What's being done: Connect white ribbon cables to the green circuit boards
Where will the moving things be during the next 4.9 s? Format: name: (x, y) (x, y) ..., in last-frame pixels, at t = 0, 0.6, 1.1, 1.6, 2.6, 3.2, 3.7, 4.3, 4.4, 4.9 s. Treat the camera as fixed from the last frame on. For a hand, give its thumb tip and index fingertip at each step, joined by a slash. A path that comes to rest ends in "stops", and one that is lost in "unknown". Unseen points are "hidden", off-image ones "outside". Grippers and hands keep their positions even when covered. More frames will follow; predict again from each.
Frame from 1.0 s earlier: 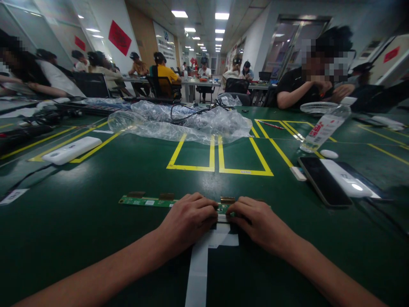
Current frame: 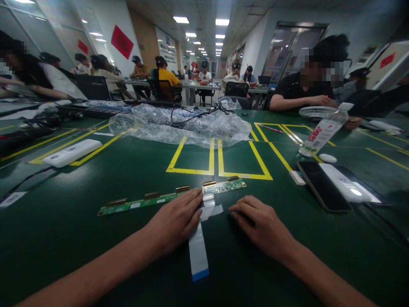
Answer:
long green circuit board: (177, 196) (166, 186) (101, 173) (93, 173) hidden (201, 205) (199, 205) (196, 206) stops
white ribbon cable with blue tip: (197, 232) (184, 217) (136, 172) (139, 173) (202, 250) (202, 251) (201, 250) (207, 245) stops
left hand: (201, 212)/(204, 193) (193, 208)/(194, 186) (136, 166)/(134, 159) (139, 167)/(133, 158) unknown
right hand: (236, 215)/(229, 213) (236, 216)/(228, 214) (236, 217)/(228, 217) (236, 218)/(227, 218) (236, 228)/(223, 220) (230, 229)/(220, 222) (237, 226)/(229, 212) (238, 223)/(232, 214) stops

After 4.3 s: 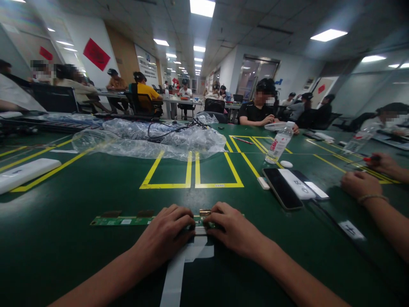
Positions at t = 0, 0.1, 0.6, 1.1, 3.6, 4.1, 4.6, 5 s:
long green circuit board: (169, 221) (171, 222) (169, 221) (166, 222) (77, 177) (102, 191) (122, 202) (164, 221)
white ribbon cable with blue tip: (179, 260) (179, 261) (180, 260) (185, 252) (161, 243) (177, 252) (178, 254) (178, 260)
left hand: (191, 230)/(195, 227) (191, 229)/(196, 227) (190, 228)/(196, 228) (188, 233)/(202, 219) (161, 232)/(161, 201) unknown
right hand: (210, 232)/(204, 225) (210, 232)/(205, 225) (210, 230)/(206, 226) (211, 224)/(206, 222) (210, 225)/(203, 220) (205, 239)/(197, 225) (206, 236)/(196, 230) (206, 234)/(198, 228)

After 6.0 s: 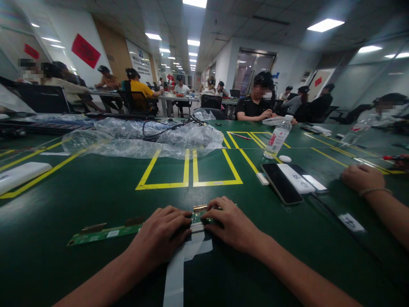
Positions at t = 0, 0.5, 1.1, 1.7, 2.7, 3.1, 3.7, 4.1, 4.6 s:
left hand: (186, 229)/(194, 223) (186, 229)/(191, 228) (186, 229)/(189, 229) (186, 229)/(189, 229) (182, 229)/(193, 223) (180, 230)/(194, 223) (187, 229)/(192, 227) (187, 229)/(191, 227) (185, 228)/(188, 230)
right hand: (208, 227)/(202, 219) (207, 225)/(202, 221) (206, 225)/(200, 222) (206, 225)/(200, 222) (199, 251)/(191, 228) (200, 246)/(191, 226) (206, 234)/(193, 219) (206, 224)/(201, 221) (206, 223)/(202, 223)

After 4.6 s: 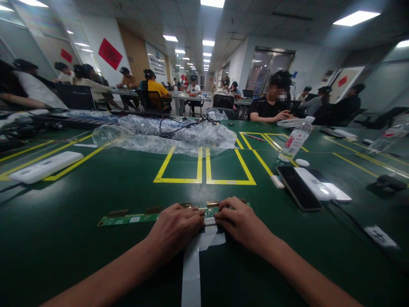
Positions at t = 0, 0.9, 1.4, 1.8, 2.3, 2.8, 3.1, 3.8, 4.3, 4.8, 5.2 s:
long green circuit board: (177, 215) (122, 193) (64, 185) (59, 185) (63, 184) (65, 184) (170, 198) (172, 216) stops
white ribbon cable with blue tip: (192, 252) (158, 201) (105, 180) (113, 183) (193, 250) (193, 254) (193, 253) (190, 257) (189, 257) stops
left hand: (200, 222)/(202, 225) (159, 191)/(156, 179) (104, 175)/(97, 176) (116, 177)/(105, 172) (196, 236)/(197, 200) (115, 174)/(112, 175) (192, 234)/(196, 205) (198, 227)/(206, 222) stops
right hand: (220, 220)/(216, 220) (231, 212)/(221, 210) (229, 215)/(219, 212) (229, 215)/(219, 212) (225, 224)/(212, 218) (222, 236)/(209, 220) (219, 233)/(209, 223) (222, 225)/(214, 217) (219, 222)/(213, 218) stops

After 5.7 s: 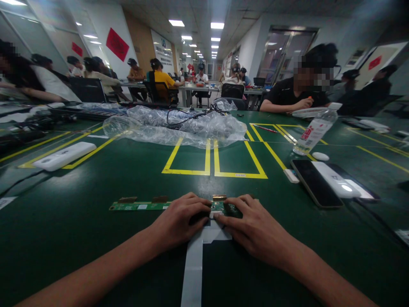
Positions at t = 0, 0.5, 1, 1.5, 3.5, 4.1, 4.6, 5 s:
long green circuit board: (180, 206) (180, 206) (184, 206) (184, 207) (77, 174) (78, 174) (143, 179) (197, 207)
white ribbon cable with blue tip: (196, 246) (194, 247) (196, 246) (197, 246) (137, 183) (200, 244) (198, 249) (199, 255)
left hand: (206, 219)/(216, 213) (206, 219)/(215, 214) (206, 217)/(212, 217) (206, 216)/(211, 219) (142, 173)/(127, 160) (172, 181)/(167, 167) (177, 196)/(176, 177) (207, 231)/(221, 214)
right hand: (231, 227)/(213, 217) (231, 228)/(213, 216) (227, 219)/(217, 209) (226, 214)/(221, 213) (238, 209)/(231, 207) (234, 224)/(219, 216) (238, 230)/(220, 222) (234, 228)/(221, 225)

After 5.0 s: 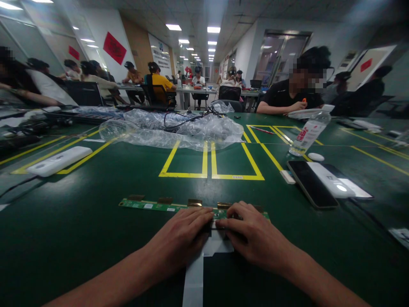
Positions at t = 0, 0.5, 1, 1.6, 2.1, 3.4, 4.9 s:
long green circuit board: (194, 211) (191, 210) (192, 211) (188, 209) (177, 202) (67, 182) (183, 208)
white ribbon cable with blue tip: (196, 258) (195, 256) (195, 256) (198, 252) (191, 241) (142, 182) (196, 252)
left hand: (204, 234)/(218, 216) (211, 223)/(216, 222) (212, 224)/(216, 226) (209, 226)/(221, 214) (199, 215)/(202, 198) (150, 183)/(138, 169) (201, 231)/(213, 213)
right hand: (231, 230)/(219, 228) (229, 226)/(223, 220) (229, 222)/(225, 220) (229, 217)/(226, 215) (238, 210)/(229, 207) (234, 216)/(225, 213) (226, 232)/(217, 227)

